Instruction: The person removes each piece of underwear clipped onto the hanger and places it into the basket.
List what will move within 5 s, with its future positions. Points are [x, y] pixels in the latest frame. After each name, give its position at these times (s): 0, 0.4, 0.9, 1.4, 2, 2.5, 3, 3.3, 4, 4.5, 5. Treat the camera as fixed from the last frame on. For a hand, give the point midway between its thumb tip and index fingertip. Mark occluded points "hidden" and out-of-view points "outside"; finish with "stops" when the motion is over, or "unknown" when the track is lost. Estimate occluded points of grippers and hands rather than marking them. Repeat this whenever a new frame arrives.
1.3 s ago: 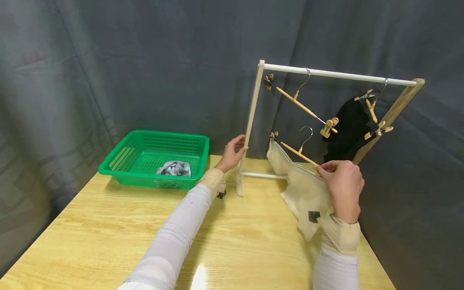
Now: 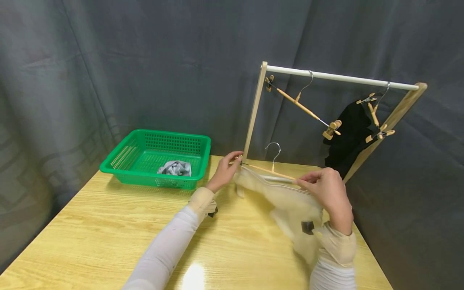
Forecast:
wooden clip hanger: [273, 172] [266, 168] [257, 160] [254, 161] [253, 158] [255, 158] [254, 159] [252, 160] [246, 162] [258, 164] [260, 164]
cream underwear: [290, 205] [283, 203] [268, 195] [258, 191] [253, 185] [252, 185] [249, 185] [245, 186] [234, 187] [245, 190] [246, 192]
left hand: [244, 156] [235, 155] [221, 149] [216, 150] [213, 145] [215, 145] [214, 145] [212, 143] [209, 141] [218, 145] [217, 151]
right hand: [301, 184] [294, 179] [288, 167] [289, 166] [291, 165] [292, 165] [291, 166] [284, 169] [267, 174] [262, 170] [266, 169]

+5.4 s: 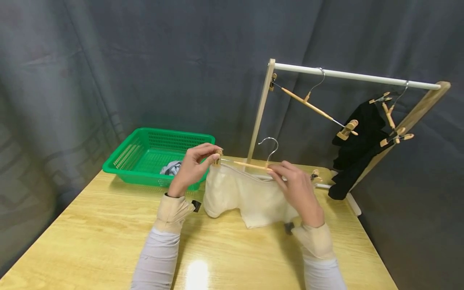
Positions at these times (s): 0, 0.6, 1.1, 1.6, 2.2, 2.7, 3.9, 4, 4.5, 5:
wooden clip hanger: [266, 168] [266, 168] [265, 168] [263, 170] [260, 172] [261, 172] [251, 168] [252, 168] [249, 165] [249, 164]
cream underwear: [251, 197] [253, 206] [258, 214] [258, 215] [257, 216] [257, 216] [263, 214] [264, 214] [266, 211] [266, 210]
left hand: [222, 154] [222, 154] [222, 152] [231, 156] [246, 165] [253, 172] [243, 169] [244, 169] stops
right hand: [272, 172] [272, 172] [272, 171] [269, 174] [266, 176] [266, 176] [286, 166] [291, 164] [297, 163] [297, 161]

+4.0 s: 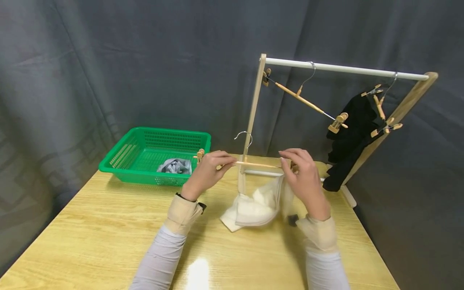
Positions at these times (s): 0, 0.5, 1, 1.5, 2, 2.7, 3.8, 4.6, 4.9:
cream underwear: [258, 207] [261, 204] [260, 204] [261, 204] [262, 203] [263, 216] stops
right hand: [284, 158] [290, 157] [290, 155] [289, 162] [290, 161] [289, 161] [271, 163] [261, 170] [262, 171]

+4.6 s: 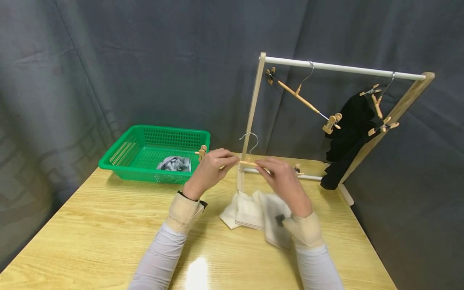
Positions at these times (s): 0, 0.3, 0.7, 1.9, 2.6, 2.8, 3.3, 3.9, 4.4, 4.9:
wooden clip hanger: [249, 163] [252, 165] [251, 164] [265, 158] [265, 159] [265, 160] [263, 160] [266, 159] stops
cream underwear: [260, 213] [260, 213] [260, 213] [270, 217] [264, 220] [261, 220] [257, 221] [258, 222] [257, 217] [257, 215]
left hand: [241, 163] [243, 165] [244, 165] [284, 210] [269, 217] [263, 223] [256, 221] [264, 225] [261, 221] [264, 219]
right hand: [259, 168] [260, 169] [261, 168] [275, 164] [274, 165] [274, 165] [273, 165] [275, 164] stops

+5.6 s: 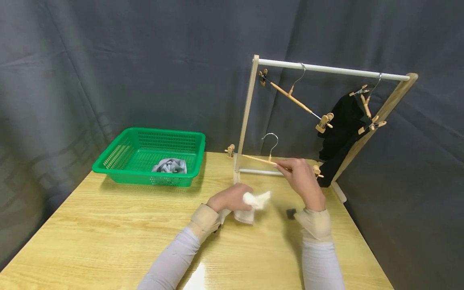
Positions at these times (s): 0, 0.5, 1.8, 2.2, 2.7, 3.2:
wooden clip hanger: [270, 162] [276, 162] [302, 158] [309, 151] [315, 145] [317, 139]
cream underwear: [249, 205] [242, 199] [225, 179] [220, 173] [213, 164] [207, 159]
left hand: [253, 207] [246, 202] [227, 181] [221, 175] [214, 167] [208, 161]
right hand: [278, 167] [284, 166] [310, 164] [318, 157] [323, 151] [327, 145]

